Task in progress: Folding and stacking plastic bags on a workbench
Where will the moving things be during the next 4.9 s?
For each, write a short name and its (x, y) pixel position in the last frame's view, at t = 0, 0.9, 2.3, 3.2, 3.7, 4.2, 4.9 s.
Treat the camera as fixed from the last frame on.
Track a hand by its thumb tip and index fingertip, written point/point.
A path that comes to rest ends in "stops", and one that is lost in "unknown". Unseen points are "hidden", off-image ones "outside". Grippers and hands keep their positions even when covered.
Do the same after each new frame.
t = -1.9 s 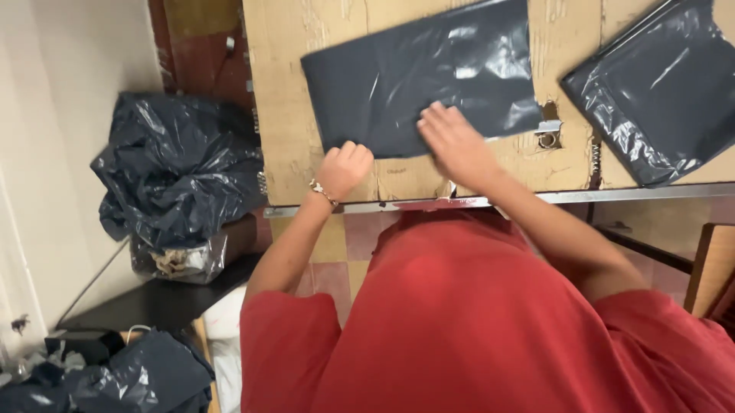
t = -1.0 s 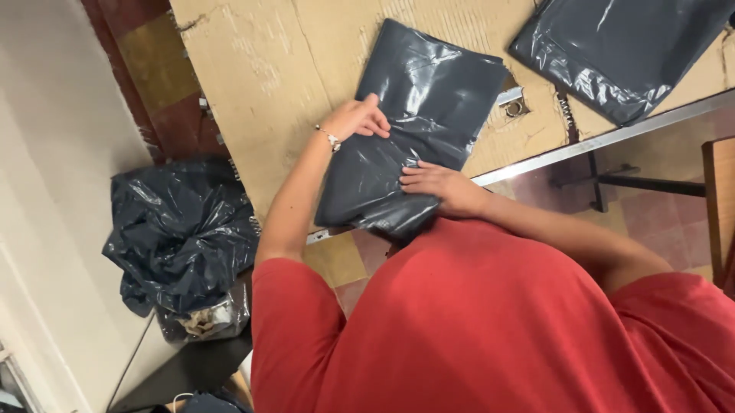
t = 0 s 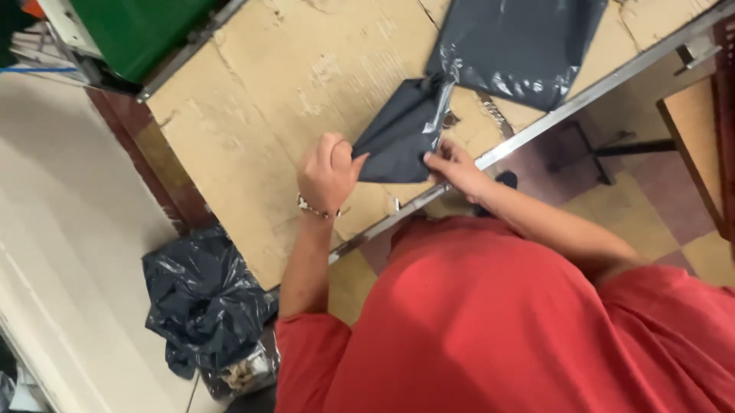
black plastic bag: (404, 133) (520, 31) outside hidden hidden hidden hidden
black plastic bag: hidden hidden hidden hidden hidden (185, 17) (295, 157)
black plastic bag: hidden hidden hidden hidden hidden outside (391, 57)
left hand: (369, 149)/(345, 145) (470, 14)/(436, 11) outside (285, 46)/(287, 49) (206, 18)/(223, 8) (205, 53)/(231, 70) (302, 174)/(300, 169)
right hand: (423, 153)/(428, 145) (553, 71)/(604, 35) outside outside outside outside (386, 147)/(380, 128)

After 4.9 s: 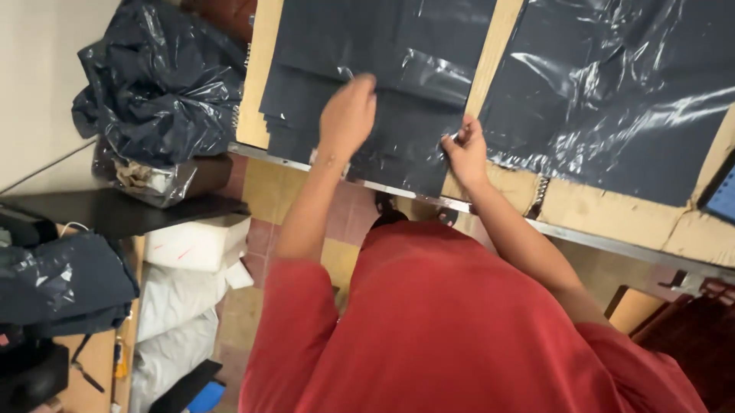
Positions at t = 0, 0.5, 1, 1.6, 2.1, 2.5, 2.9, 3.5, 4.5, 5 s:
black plastic bag: (377, 75) (379, 78) (375, 80) (376, 57) (356, 86) (402, 14) (412, 7) (412, 51) (398, 72) (402, 76)
left hand: (373, 97)/(374, 91) (369, 76)/(373, 68) (344, 134)/(351, 137) (281, 142)/(288, 124) (175, 101)/(169, 90) outside outside outside (295, 93)/(303, 81) (320, 131)/(317, 134)
right hand: (446, 140)/(459, 122) (454, 140)/(458, 122) (466, 114)/(461, 113) (444, 97)/(438, 78) (534, 176)/(532, 160) outside outside (494, 8)/outside (491, 106)/(481, 92) (402, 139)/(399, 117)

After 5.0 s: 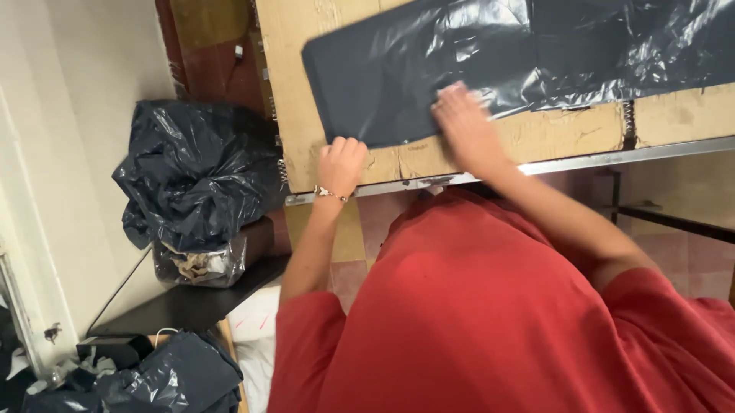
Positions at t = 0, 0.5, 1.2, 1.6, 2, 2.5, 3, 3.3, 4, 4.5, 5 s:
black plastic bag: (420, 67) (458, 96) (395, 87) (394, 93) stops
black plastic bag: (637, 46) (637, 46) (637, 46) outside outside outside (649, 27) (724, 165) outside outside outside
left hand: (362, 151)/(359, 155) (375, 68)/(407, 103) (353, 65)/(333, 60) (629, 65)/(629, 21) (626, 101)/(617, 87) (617, 87)/(624, 77) (541, 56)/(532, 15) (600, 247)/(638, 216) outside outside outside
right hand: (446, 126)/(435, 106) (483, 141)/(478, 147) (711, 9)/outside outside outside outside outside outside outside outside outside

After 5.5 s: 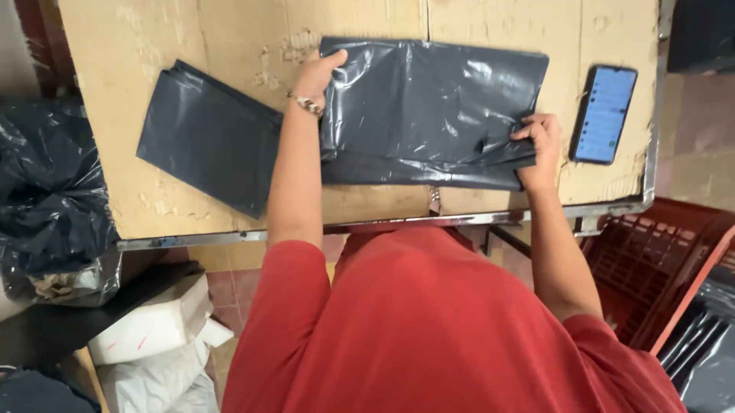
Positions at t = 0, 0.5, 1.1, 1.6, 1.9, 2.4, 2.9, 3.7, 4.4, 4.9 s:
black plastic bag: (430, 112) (431, 121) (464, 145) (496, 137) (499, 133) (512, 149) (208, 133) (204, 125) (332, 259) outside
left hand: (343, 51)/(348, 49) (356, 124)/(340, 105) (451, 201)/(450, 199) (453, 108)/(438, 104) (472, 104)/(453, 85) (439, 139)/(443, 142) (147, 103)/(134, 99) (200, 120)/(145, 87) (312, 253)/(325, 253) (560, 384)/(569, 360)
right hand: (515, 135)/(516, 139) (543, 171)/(536, 157) (429, 215)/(434, 197) (515, 188)/(502, 183) (517, 178)/(493, 179) (487, 187)/(493, 180) (260, 165)/(264, 158) (221, 212)/(202, 163) (357, 246)/(361, 214) outside

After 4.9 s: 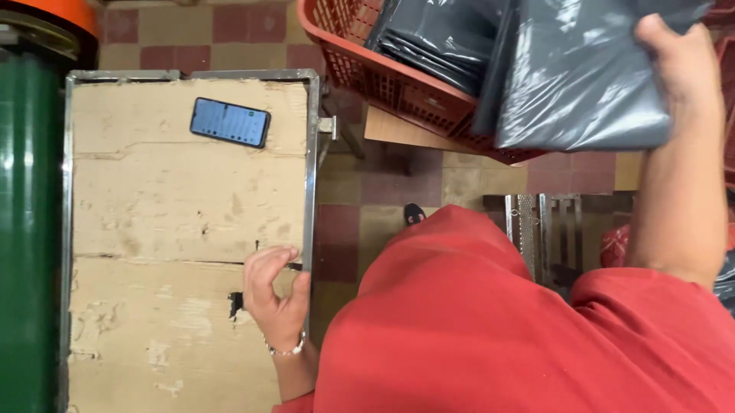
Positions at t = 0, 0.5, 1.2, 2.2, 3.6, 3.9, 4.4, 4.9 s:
black plastic bag: (591, 71) (548, 55) hidden hidden hidden hidden hidden hidden
black plastic bag: hidden hidden hidden outside outside outside (157, 410) outside
black plastic bag: hidden hidden hidden (119, 177) (207, 172) stops
left hand: (302, 273)/(289, 258) (304, 232)/(300, 228) (191, 403)/(191, 398) outside outside outside (160, 397)/(136, 408) outside
right hand: (632, 25)/(640, 25) (496, 38)/(504, 2) (218, 236)/(211, 227) (181, 320)/(195, 323) (212, 334)/(206, 314) (199, 337)/(186, 321) (100, 360)/(53, 353) (147, 386)/(138, 401)

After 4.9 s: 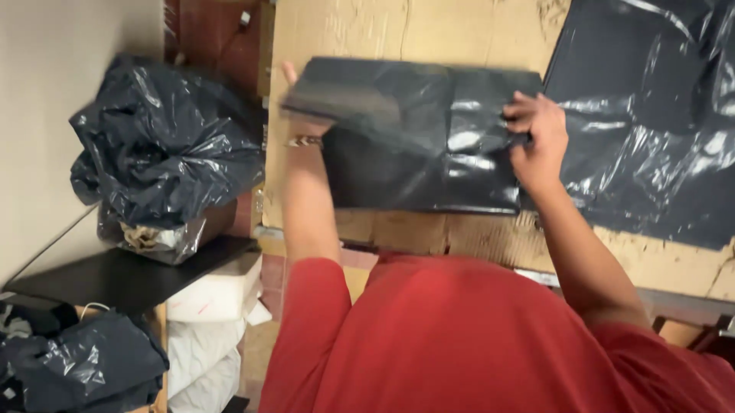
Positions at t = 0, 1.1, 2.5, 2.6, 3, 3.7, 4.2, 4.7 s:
black plastic bag: (416, 135) (406, 182) (354, 165) stops
black plastic bag: (649, 115) (649, 115) (593, 112) (573, 111) (570, 108) (606, 109) (582, 251) (554, 93)
left hand: (287, 61)/(298, 74) (400, 237)/(395, 230) (608, 182)/(633, 140) (599, 186)/(620, 144) (533, 216)/(566, 164) (589, 181)/(584, 170) outside (474, 45)/(520, 58)
right hand: (521, 137)/(512, 132) (399, 264)/(385, 255) unknown

